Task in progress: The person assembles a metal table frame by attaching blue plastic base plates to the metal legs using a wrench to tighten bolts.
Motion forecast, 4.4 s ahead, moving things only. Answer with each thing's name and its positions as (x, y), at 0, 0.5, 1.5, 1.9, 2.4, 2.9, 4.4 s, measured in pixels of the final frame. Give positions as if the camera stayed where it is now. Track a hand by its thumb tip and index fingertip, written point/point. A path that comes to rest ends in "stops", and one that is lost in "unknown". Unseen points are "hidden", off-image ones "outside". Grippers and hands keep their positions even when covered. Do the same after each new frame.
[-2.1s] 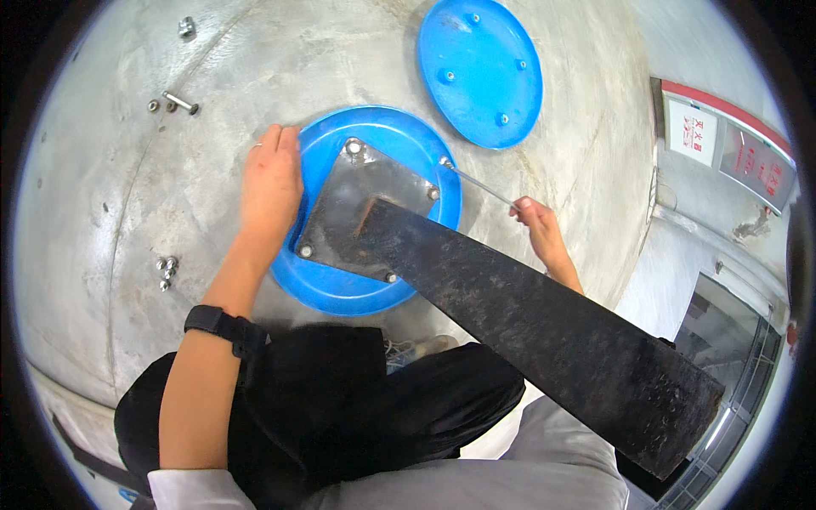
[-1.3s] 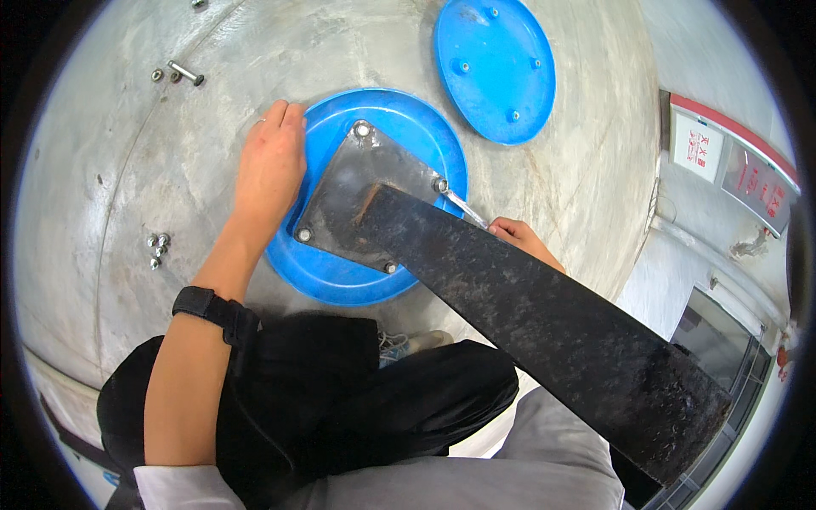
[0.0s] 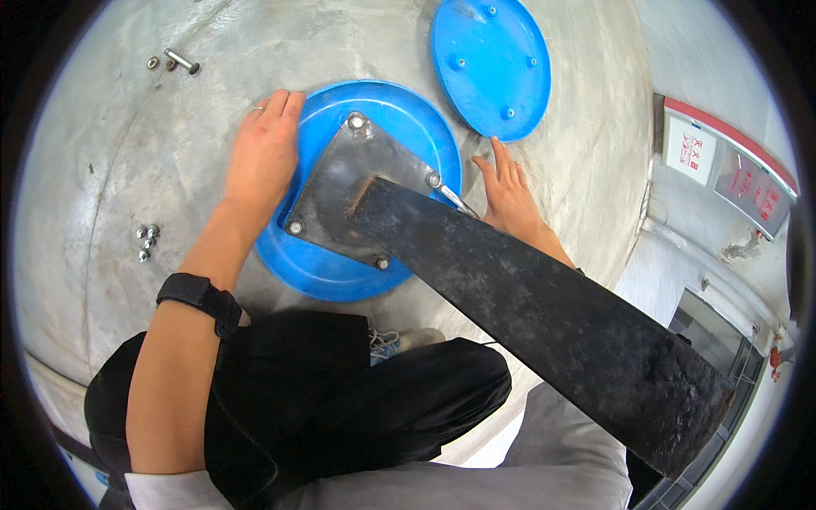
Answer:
silver combination wrench: (462, 207) (462, 204) (459, 204) (450, 190) (438, 174) (435, 171) (440, 178)
left hand: (290, 121)/(301, 101) (286, 122)/(297, 104) (282, 125)/(291, 107) (286, 112)/(295, 95) (360, 203)/(344, 119) (573, 273)/(590, 239) (519, 272)/(580, 223)
right hand: (476, 218)/(482, 155) (483, 219)/(471, 161) (475, 217)/(445, 171) (456, 201)/(458, 197) (454, 204)/(456, 194) (459, 198)/(450, 183) (466, 210)/(464, 198)

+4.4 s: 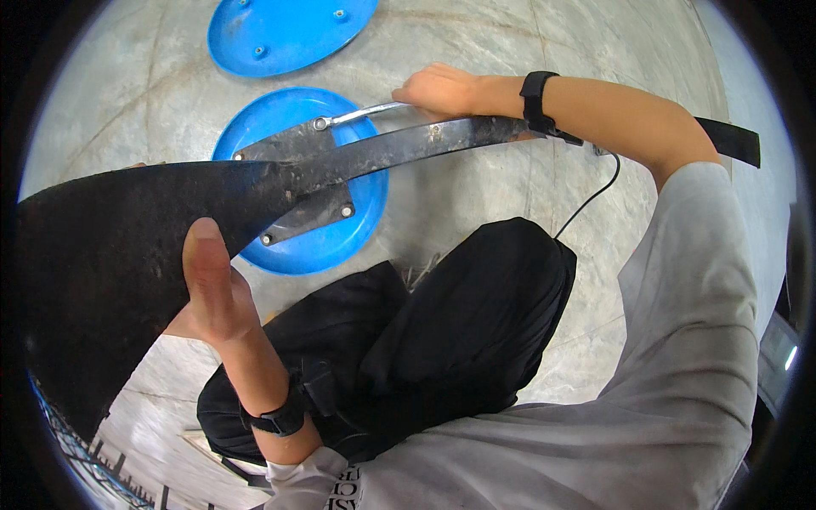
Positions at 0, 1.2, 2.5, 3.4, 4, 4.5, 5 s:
silver combination wrench: (370, 111) (359, 113) (290, 134) (612, 238) (571, 256) (484, 251) (338, 257)
left hand: (200, 219)/(146, 194) (196, 223)/(162, 208) (206, 219)/(133, 187) (173, 372)/(201, 318) (418, 459)/(426, 447) outside outside
right hand: (423, 109)/(412, 102) (407, 109)/(398, 102) (234, 157)/(231, 157) (592, 257)/(589, 253) (561, 285)/(559, 279) (518, 280)/(528, 269) (373, 263)/(381, 250)

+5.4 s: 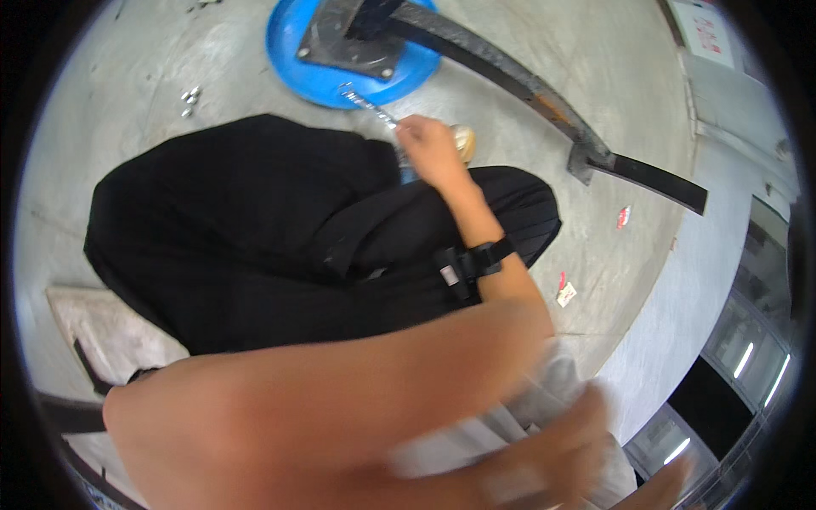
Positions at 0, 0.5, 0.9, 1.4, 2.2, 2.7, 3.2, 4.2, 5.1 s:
silver combination wrench: (376, 111) (322, 88) (343, 107) (329, 105) (330, 101) (341, 85) (345, 76) (320, 92) (325, 93)
steel hex bolt: (303, 52) (303, 52) (303, 52) (303, 52) (315, 54) (316, 54) stops
left hand: (441, 445)/(454, 412) (418, 415)/(446, 388) (337, 88)/(334, 97) (331, 89)/(321, 113) (324, 85)/(313, 108) (302, 80)/(287, 92) (300, 79)/(290, 87) (290, 74)/(285, 82) (307, 66)/(296, 70)
right hand: (397, 132)/(399, 131) (363, 109)/(362, 113) (355, 121)/(351, 131) (336, 120)/(330, 133) (334, 113)/(329, 127) (349, 95)/(363, 112) (361, 86)/(367, 100) (322, 115)/(317, 125) (330, 105)/(320, 123)

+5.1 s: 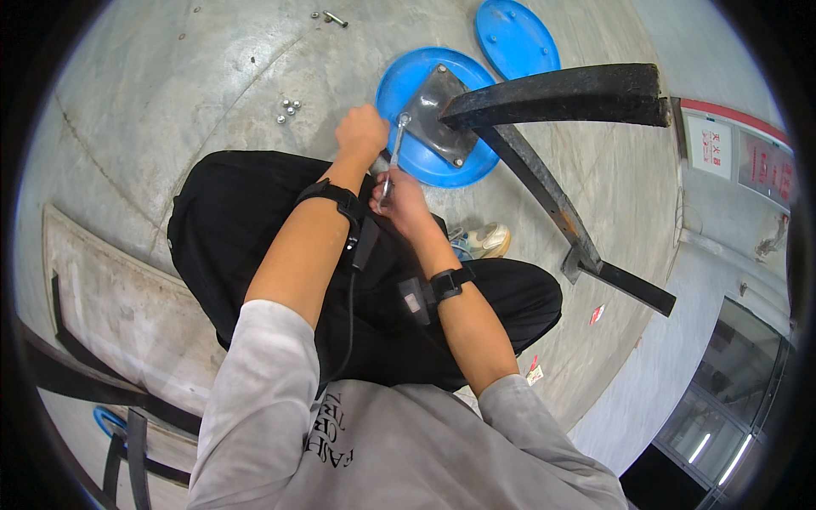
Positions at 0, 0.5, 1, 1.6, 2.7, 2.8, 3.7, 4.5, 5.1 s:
silver combination wrench: (395, 156) (413, 154) (430, 144) (415, 160) (403, 155) (413, 154) (402, 155) (397, 156) (450, 129)
right hand: (396, 168)/(382, 181) (421, 168)/(417, 188) (443, 156)/(454, 178) (419, 176)/(411, 195) (406, 166)/(400, 185) (419, 167)/(419, 188) (404, 175)/(395, 191) (396, 167)/(387, 185) (451, 157)/(454, 179)

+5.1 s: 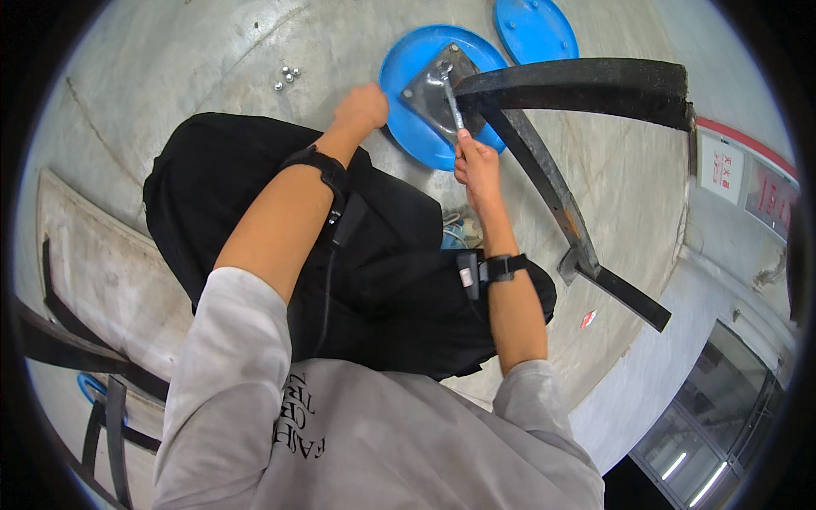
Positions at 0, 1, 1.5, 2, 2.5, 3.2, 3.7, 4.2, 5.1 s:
silver combination wrench: (455, 110) (395, 134) (438, 120) (415, 137) (404, 134) (449, 114) (518, 174) (513, 164) (502, 167)
steel hex bolt: (408, 93) (408, 95) (408, 96) (404, 95) (407, 96) (405, 93) (391, 87) (384, 79) (388, 76)
right hand: (453, 139)/(455, 162) (394, 149)/(378, 162) (458, 135)/(462, 156) (421, 160)/(409, 173) (411, 155)/(400, 170) (469, 141)/(462, 160) (520, 202)/(505, 217) (517, 195)/(502, 207) (507, 193)/(493, 197)

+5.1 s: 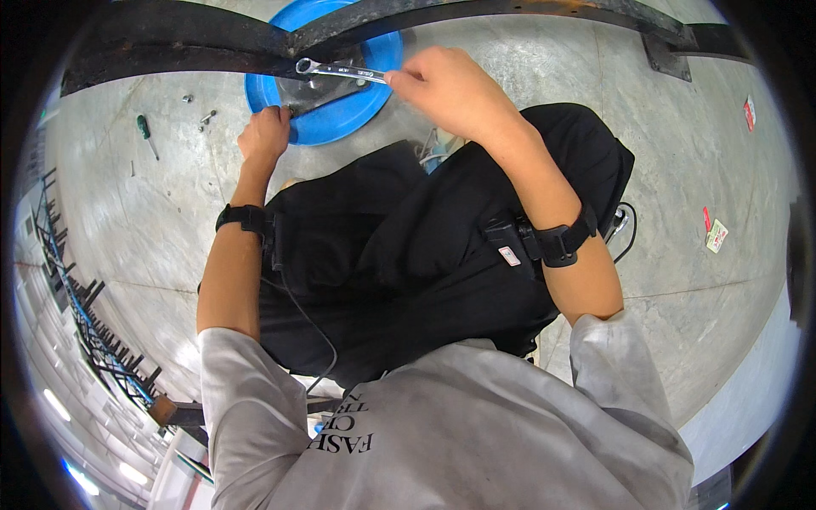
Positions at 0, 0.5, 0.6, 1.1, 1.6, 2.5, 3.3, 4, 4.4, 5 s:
silver combination wrench: (360, 74) (365, 68) (369, 67) (370, 71) (368, 72) (366, 81) (369, 79) (411, 81) (405, 83) (396, 90)
steel hex bolt: (286, 111) (285, 107) (286, 105) (287, 108) (286, 108) (287, 108) (279, 116) (229, 161) (235, 173) (252, 180)
left hand: (289, 110)/(276, 117) (291, 110)/(277, 113) (294, 108)/(280, 111) (295, 109)/(278, 117) (295, 112)/(277, 116) (295, 110)/(277, 118) (284, 119)/(275, 123) (224, 156)/(241, 148) (236, 178)/(243, 176) (246, 197)/(249, 198)
right hand: (395, 82)/(411, 91) (403, 78)/(417, 89) (404, 77)/(419, 89) (404, 79)/(420, 92) (401, 80)/(421, 92) (397, 88)/(415, 96) (393, 84)/(423, 94) (435, 84)/(460, 98) (431, 87)/(457, 100) (422, 93)/(448, 104)

